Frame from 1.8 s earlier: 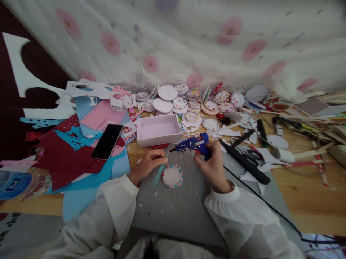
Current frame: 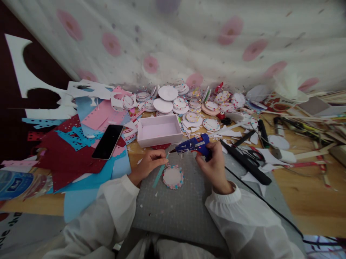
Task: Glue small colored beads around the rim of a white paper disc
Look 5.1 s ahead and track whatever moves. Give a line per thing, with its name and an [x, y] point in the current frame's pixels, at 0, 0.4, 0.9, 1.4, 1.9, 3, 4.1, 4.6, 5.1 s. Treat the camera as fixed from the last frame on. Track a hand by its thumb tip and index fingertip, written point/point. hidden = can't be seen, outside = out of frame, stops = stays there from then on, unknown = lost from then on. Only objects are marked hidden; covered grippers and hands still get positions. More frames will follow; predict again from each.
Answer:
teal tweezers: [160, 173] [160, 172] [162, 172] [162, 175] [203, 148] [185, 156] [189, 154] [189, 154] [197, 157]
left hand: [168, 161]/[161, 164] [168, 161]/[161, 164] [167, 160]/[163, 165] [164, 155]/[161, 155] [164, 156]/[157, 165] [169, 167]/[162, 173] [170, 167]/[162, 174] [170, 167]/[163, 173] [165, 154]/[165, 160]
right hand: [200, 154]/[206, 149] [199, 153]/[204, 147] [194, 150]/[201, 146] [163, 169]/[159, 169] [196, 152]/[197, 149] [183, 158]/[182, 156] [185, 155]/[185, 154] [186, 156]/[186, 153] [187, 155]/[192, 162]

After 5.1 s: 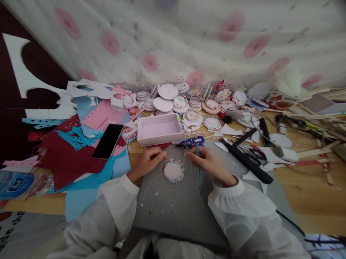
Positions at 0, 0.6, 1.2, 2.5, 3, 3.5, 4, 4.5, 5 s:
teal tweezers: [197, 156] [191, 161] [188, 162] [202, 143] [204, 145] [177, 139] [186, 140] [188, 142] [184, 142]
white paper disc with beaded rim: [173, 170] [173, 168] [172, 163] stops
left hand: [165, 152]/[165, 159] [165, 167]/[162, 171] [167, 163]/[164, 169] [160, 149]/[159, 142] [161, 153]/[160, 148] [161, 153]/[161, 148] [161, 153]/[162, 147] [160, 153]/[160, 147] [159, 151]/[161, 144]
right hand: [187, 153]/[192, 160] [181, 167]/[183, 171] [177, 164]/[181, 169] [209, 138]/[203, 141] [197, 145]/[204, 144] [175, 137]/[175, 139] [180, 137]/[182, 139] [182, 139]/[183, 140] [180, 140]/[183, 142]

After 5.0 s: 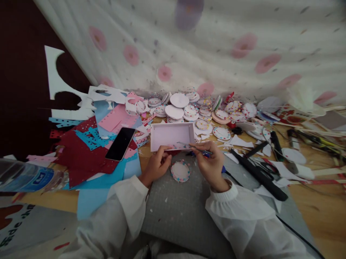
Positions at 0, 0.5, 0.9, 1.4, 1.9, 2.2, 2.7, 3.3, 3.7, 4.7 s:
blue hot glue gun: [207, 155] [207, 155] [207, 155] [207, 155] [207, 155] [207, 155] [207, 155] [207, 155] [205, 151] [203, 148]
teal tweezers: [197, 150] [208, 160] [204, 162] [203, 160] [203, 160] [213, 157] [223, 153] [196, 166] [163, 168] [164, 173]
left hand: [170, 157]/[172, 150] [172, 156]/[175, 150] [177, 159]/[177, 157] [177, 156]/[177, 156] [178, 157]/[178, 157] [176, 156]/[176, 156] [166, 133]/[166, 135] [195, 153]/[189, 166] [172, 151]/[167, 163] [176, 161]/[169, 170]
right hand: [193, 148]/[196, 151] [199, 158]/[206, 162] [194, 160]/[200, 163] [196, 158]/[203, 160] [195, 159]/[202, 161] [206, 153]/[213, 157] [216, 148]/[222, 151] [201, 172]/[198, 177] [208, 152]/[220, 152] [204, 158]/[210, 149]

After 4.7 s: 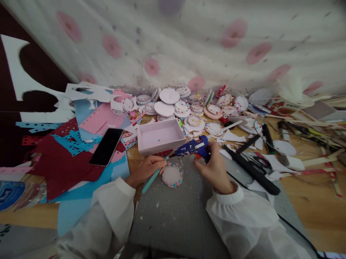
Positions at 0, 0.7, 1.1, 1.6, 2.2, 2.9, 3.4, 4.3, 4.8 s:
blue hot glue gun: [195, 147] [195, 147] [194, 147] [194, 147] [194, 147] [194, 147] [196, 145] [197, 147] [201, 154]
right hand: [196, 157]/[201, 147] [197, 157]/[201, 148] [197, 158]/[201, 148] [197, 157]/[201, 148] [198, 158]/[201, 147] [199, 158]/[201, 147] [194, 156]/[203, 147] [221, 143]/[203, 133] [226, 142]/[198, 143]

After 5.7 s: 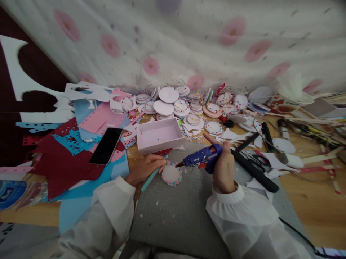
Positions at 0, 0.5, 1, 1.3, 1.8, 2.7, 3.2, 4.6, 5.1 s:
blue hot glue gun: [204, 155] [201, 152] [198, 148] [196, 150] [196, 150] [195, 151] [196, 151] [200, 145] [207, 149]

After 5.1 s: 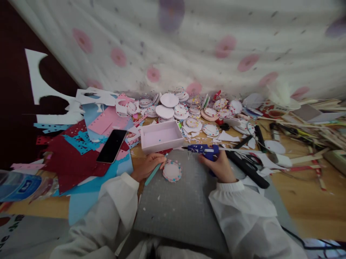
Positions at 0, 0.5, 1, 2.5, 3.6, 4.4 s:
teal tweezers: [155, 171] [162, 184] hidden [186, 165] [187, 165] [200, 161]
left hand: [167, 159]/[160, 168] [170, 163]/[167, 175] [178, 163]/[175, 175] [170, 166]/[163, 175] [170, 165]/[164, 175] [169, 162]/[164, 170]
right hand: [199, 155]/[209, 147] [204, 173]/[206, 168] [174, 178]/[173, 185] [181, 162]/[184, 162] [182, 162]/[184, 163] [194, 157]/[198, 157]

